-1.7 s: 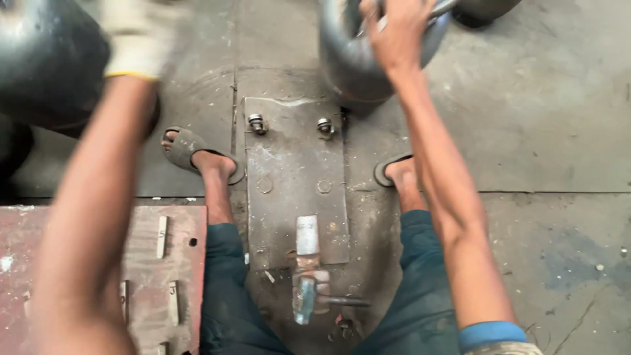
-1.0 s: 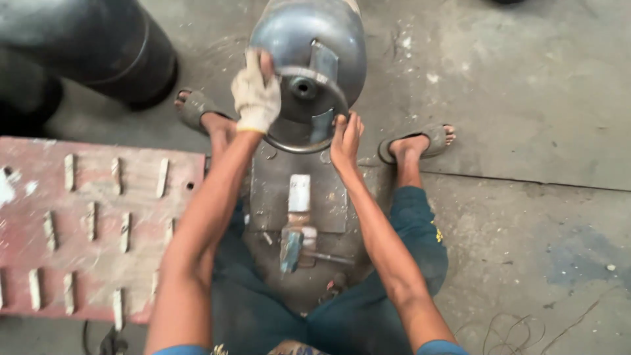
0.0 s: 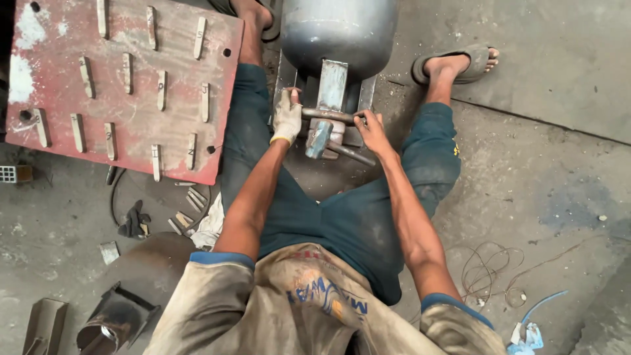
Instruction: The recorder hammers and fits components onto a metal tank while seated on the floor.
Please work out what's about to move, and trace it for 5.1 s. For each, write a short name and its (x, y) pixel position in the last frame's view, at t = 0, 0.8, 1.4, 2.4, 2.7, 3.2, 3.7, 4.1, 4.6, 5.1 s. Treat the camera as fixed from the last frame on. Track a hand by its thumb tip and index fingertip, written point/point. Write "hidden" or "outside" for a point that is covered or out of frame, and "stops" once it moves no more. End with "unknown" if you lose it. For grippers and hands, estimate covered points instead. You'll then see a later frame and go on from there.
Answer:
grey steel gas tank: (338, 35) (334, 76) stops
short-handled steel hammer: (326, 142) (366, 100) (354, 155) (566, 104) (378, 91) (364, 153) (364, 167) (353, 173) (462, 117) (379, 143)
steel stamping punch marked 2: (190, 151) (177, 166) (212, 153) (353, 93) (348, 84) (237, 141) (213, 166) stops
steel stamping punch marked H: (156, 163) (156, 163) (156, 163) (156, 163) (156, 163) (156, 163) (182, 179) (322, 114) (350, 118) (334, 112)
left hand: (295, 93)/(296, 92) (189, 172)/(172, 163) (219, 167)/(206, 152) (348, 99)/(356, 88) (343, 96)/(352, 84) (245, 143)/(237, 132) (184, 189)/(172, 179) (320, 125)/(320, 113) (342, 124)/(352, 114) (335, 129)/(338, 118)
right hand: (354, 121)/(356, 117) (351, 116)/(355, 129) (350, 174)/(358, 180) (463, 113)/(453, 119) (375, 119)/(379, 123) (362, 170)/(364, 182) (364, 182)/(365, 197) (353, 190)/(353, 205) (439, 154)/(432, 165) (374, 173)/(374, 175)

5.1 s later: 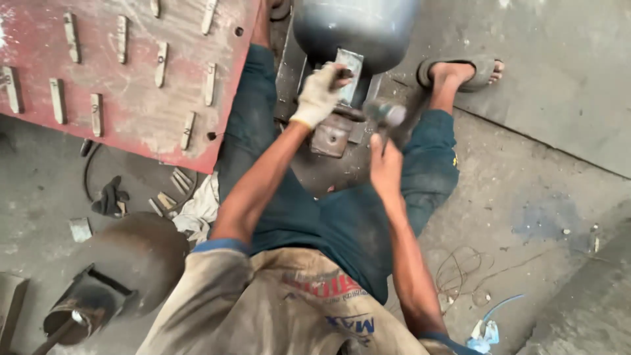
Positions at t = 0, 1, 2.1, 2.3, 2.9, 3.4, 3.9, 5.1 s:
grey steel gas tank: (355, 32) (370, 21) (375, 9) (375, 1) outside outside stops
short-handled steel hammer: (385, 115) (348, 139) (473, 72) (379, 66) (395, 90) (360, 128) (359, 127) (370, 115)
steel stamping punch marked H: (344, 74) (184, 91) stops
steel stamping punch marked 5: (209, 16) (209, 16) (209, 16) (209, 16) (209, 16) outside (373, 43) outside
left hand: (341, 93)/(346, 81) (306, 54)/(305, 63) (321, 53)/(318, 59) (321, 53)/(309, 53) (324, 52)/(315, 50) outside (363, 53)/(371, 40) outside
right hand: (375, 146)/(373, 148) (348, 156)/(346, 161) (427, 90)/(417, 96) (376, 81)/(383, 89) (381, 106)/(378, 118) (356, 143)/(356, 146) (356, 141)/(355, 148) (365, 130)/(367, 134)

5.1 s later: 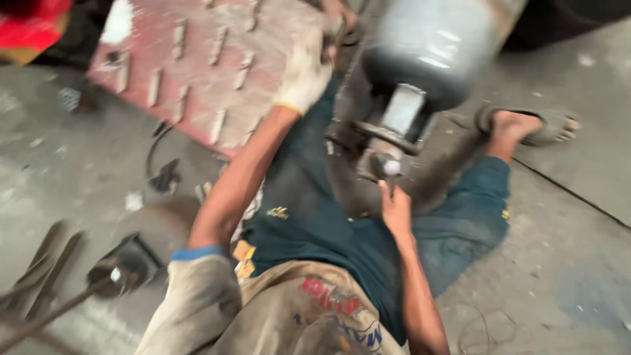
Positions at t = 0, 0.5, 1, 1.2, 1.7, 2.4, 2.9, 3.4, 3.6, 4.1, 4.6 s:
short-handled steel hammer: (387, 167) (376, 170) (376, 166) (417, 145) (403, 126) (384, 169) (369, 171) (384, 165) (500, 136) (408, 119) (388, 171)
steel stamping punch marked 5: (326, 47) (269, 35) stops
square steel stamping punch: (253, 14) (241, 14) (393, 103) (387, 105) (376, 104) (246, 9) (227, 23) stops
square steel stamping punch: (194, 5) (194, 5) (194, 5) (194, 5) (194, 5) (194, 5) outside (391, 104) (386, 102) (366, 80) (301, 56)
left hand: (327, 50)/(323, 37) (240, 21)/(228, 4) (381, 109)/(389, 97) (378, 113)/(389, 101) (372, 110)/(382, 95) (245, 21)/(231, 6) (229, 1)/outside (378, 113)/(390, 100) (376, 111)/(387, 99) (363, 103)/(368, 88) (217, 12)/(214, 22)
right hand: (381, 182)/(383, 185) (375, 185)/(377, 192) (373, 182)/(375, 192) (409, 166)/(408, 180) (394, 138)/(398, 141) (380, 185)/(383, 197) (367, 187)/(365, 192) (384, 183)/(385, 191) (467, 156)/(455, 162) (392, 153)/(393, 155) (383, 185)/(385, 201)

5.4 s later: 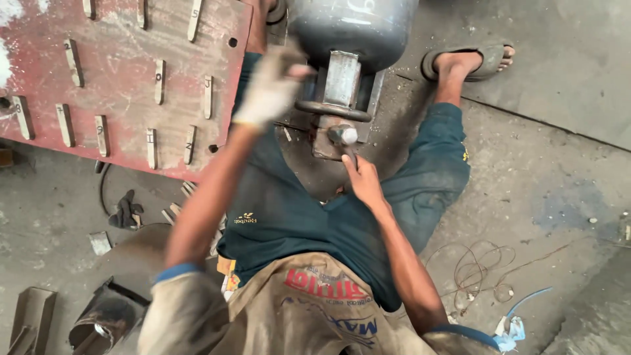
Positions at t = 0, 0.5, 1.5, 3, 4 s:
short-handled steel hammer: (343, 138) (468, 82) (353, 139) (346, 140) (369, 105)
steel stamping punch marked 1: (296, 61) (343, 76) (106, 55) (117, 58) (117, 58)
steel stamping punch marked 9: (102, 136) (102, 136) hidden (346, 75) (331, 83)
left hand: (296, 72)/(295, 56) (338, 85)/(348, 70) (130, 55)/(115, 44) (337, 83)/(347, 67) (337, 79)/(345, 61)
right hand: (345, 157)/(348, 165) (432, 121)/(425, 137) (352, 158)/(354, 170) (347, 156)/(351, 165) (367, 119)/(371, 122)

